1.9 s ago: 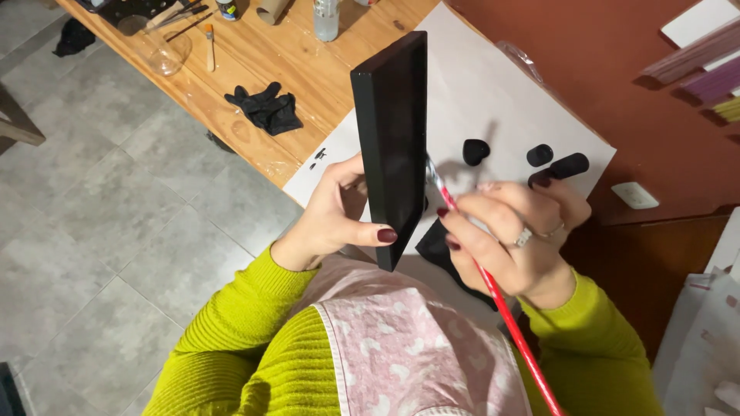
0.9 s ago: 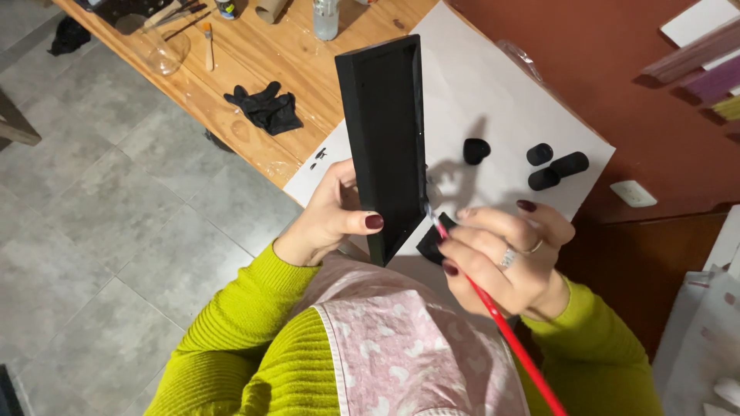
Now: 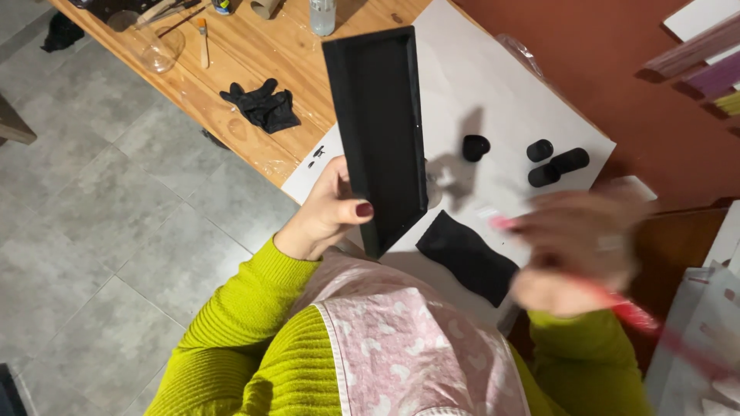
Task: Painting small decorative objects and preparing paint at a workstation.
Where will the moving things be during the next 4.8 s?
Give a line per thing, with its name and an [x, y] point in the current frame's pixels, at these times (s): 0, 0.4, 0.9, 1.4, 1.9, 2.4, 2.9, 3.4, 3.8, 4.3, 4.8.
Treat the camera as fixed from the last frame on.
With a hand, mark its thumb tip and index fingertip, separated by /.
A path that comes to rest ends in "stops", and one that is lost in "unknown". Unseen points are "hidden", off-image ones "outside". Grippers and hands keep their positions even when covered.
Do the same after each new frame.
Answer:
black rectangular tray: [378, 138] [366, 127] [367, 126] [332, 161] [352, 168] [473, 191] [553, 200] [630, 297] [653, 349] [638, 343] [631, 332]
red-handled paintbrush: [595, 291] [678, 184] [627, 182] [595, 195] [612, 219] [652, 381] outside outside outside outside outside
left hand: [371, 209]/[391, 173] [338, 173]/[395, 136] [334, 168]/[399, 134] [271, 192]/[394, 146] [288, 187]/[386, 185] [455, 227]/[466, 175] [507, 217]/[539, 136] [588, 309]/[649, 274] [617, 351]/[665, 325] [596, 350]/[657, 315] [582, 346]/[641, 292]
right hand: [522, 241]/[517, 235] [703, 188]/[668, 188] [644, 176]/[628, 166] [599, 180]/[575, 188] [626, 211]/[607, 220] [663, 377]/[649, 368] outside outside outside outside/[737, 389] outside

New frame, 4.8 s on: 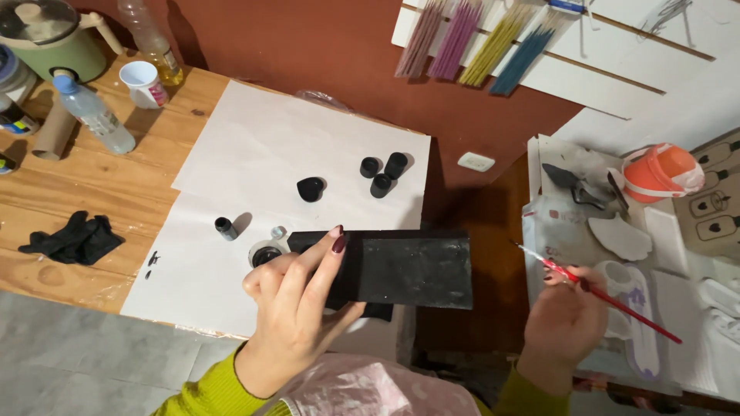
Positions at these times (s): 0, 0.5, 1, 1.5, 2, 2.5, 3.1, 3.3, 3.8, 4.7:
black rectangular tray: [384, 268] [382, 248] [388, 247] [389, 251] [393, 216] [372, 232] [372, 231] [373, 230] [360, 231] [360, 231]
red-handled paintbrush: [593, 291] [542, 351] [520, 350] [519, 353] [601, 335] [537, 392] [528, 380] [525, 376] [523, 376] [514, 360]
left hand: [356, 299]/[335, 242] [348, 289]/[367, 247] [347, 283]/[368, 247] [345, 285]/[369, 252] [349, 256]/[374, 222] [353, 224]/[361, 241] [357, 222]/[365, 248] [351, 211]/[365, 247] [317, 204]/[327, 253] [328, 266]/[334, 259]
right hand: [588, 290]/[575, 281] [535, 342]/[533, 335] [506, 327]/[499, 318] [505, 330]/[500, 318] [610, 342]/[596, 326] [521, 379]/[515, 370] [508, 365]/[503, 357] [505, 364]/[502, 353] [507, 363]/[499, 354] [498, 353]/[492, 344]

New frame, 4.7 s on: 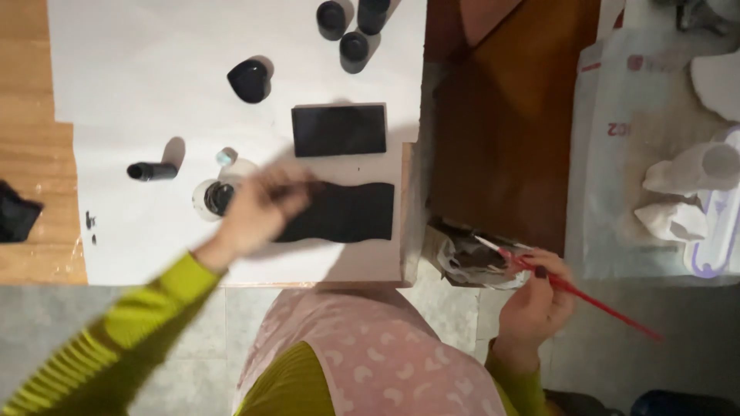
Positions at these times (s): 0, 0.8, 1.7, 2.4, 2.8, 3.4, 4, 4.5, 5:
red-handled paintbrush: [561, 283] [474, 66] [451, 65] [453, 53] [441, 49] [463, 70] [430, 162] [434, 166] [318, 273]
left hand: [306, 197]/[312, 181] [247, 299]/[256, 291] [279, 304]/[282, 292] [280, 304]/[286, 290] [286, 304]/[291, 291] [288, 301]/[293, 285] [287, 308]/[293, 302] [282, 298]/[281, 285] [231, 279]/[171, 256]
right hand: [540, 274]/[532, 263] [448, 60]/[443, 56] [428, 59]/[417, 53] [424, 51]/[415, 50] [413, 46]/[407, 44] [437, 62]/[435, 57] [411, 154]/[403, 154] [414, 161]/[404, 159] [300, 274]/[289, 268]

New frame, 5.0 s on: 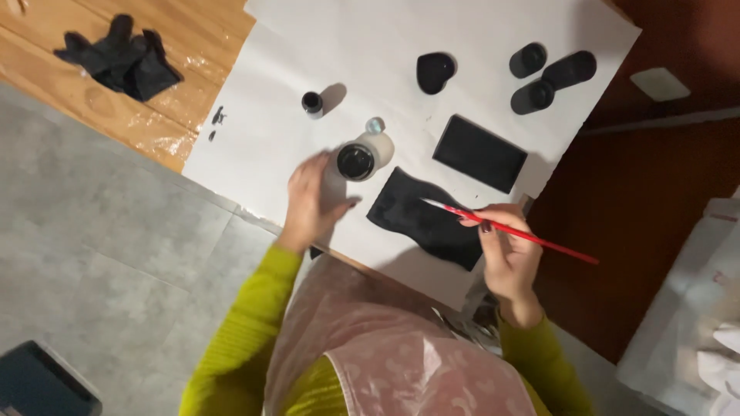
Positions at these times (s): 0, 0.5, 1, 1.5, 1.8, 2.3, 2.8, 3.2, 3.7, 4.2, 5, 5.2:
red-handled paintbrush: [509, 230] [382, 220] [380, 218] [376, 210] [474, 214] [472, 117] [475, 115] [480, 117] [478, 112] [472, 114] [472, 122] [476, 128]
clear plastic cup of black paint: [354, 163] [350, 182] [350, 180] [351, 177] [357, 166] [366, 159] [368, 153] [369, 148] [372, 141] [375, 139] [381, 123] [384, 120]
left hand: [352, 202]/[327, 153] [347, 200]/[349, 164] [345, 199]/[346, 162] [346, 197]/[349, 163] stops
right hand: [483, 224]/[477, 214] [372, 207]/[368, 198] [369, 207]/[365, 196] [363, 202]/[362, 191] [457, 198]/[468, 203] [462, 114]/[463, 98] [465, 112]/[466, 97] [467, 114]/[466, 98] [466, 107]/[465, 93] [461, 110]/[461, 97] [459, 115]/[457, 103] [458, 122]/[458, 108]

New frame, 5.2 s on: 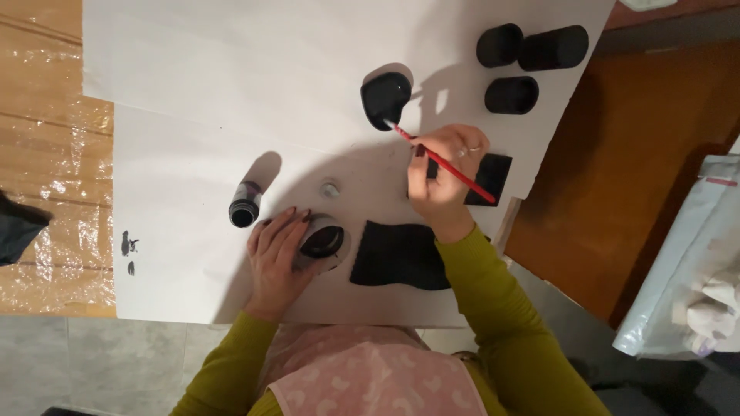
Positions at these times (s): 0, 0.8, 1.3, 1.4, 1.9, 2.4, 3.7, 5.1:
red-handled paintbrush: [439, 159] [429, 152] [430, 166] [431, 161] [447, 154] [501, 178] outside outside
clear plastic cup of black paint: [321, 240] [334, 241] [332, 244] [332, 244] [345, 243] [383, 281] outside [377, 404]
left hand: [327, 254]/[305, 220] [325, 253]/[304, 221] [324, 252]/[303, 222] [324, 253]/[303, 222] [321, 253]/[304, 224] [328, 254]/[301, 217] [418, 389]/[389, 379] [366, 305]/[327, 285]
right hand: [416, 155]/[412, 143] [418, 148]/[416, 133] [413, 158]/[414, 149] [414, 154]/[414, 147] [425, 155]/[419, 140] [485, 172]/[488, 165] outside outside

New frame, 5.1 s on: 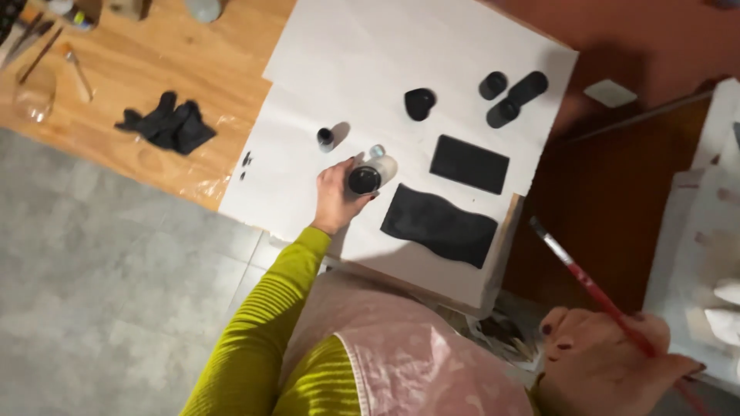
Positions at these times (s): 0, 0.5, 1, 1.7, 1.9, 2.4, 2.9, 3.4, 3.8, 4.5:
red-handled paintbrush: [619, 318] [590, 201] [485, 170] outside outside outside outside outside outside outside
clear plastic cup of black paint: [363, 180] [204, 132] [306, 12] [313, 15] stops
left hand: [372, 198]/[351, 159] [249, 152]/[189, 111] [315, 44]/outside [253, 80]/[224, 39] [228, 107]/[198, 72] [231, 107]/[205, 75] [240, 107]/[216, 74] [236, 105]/[221, 78] [233, 104]/[224, 80] [231, 108]/[225, 88]
right hand: [687, 361]/[620, 323] [642, 233]/[593, 227] [513, 209]/[494, 209] outside outside outside/[347, 6] [339, 4]/[342, 9] outside [362, 7]/outside outside

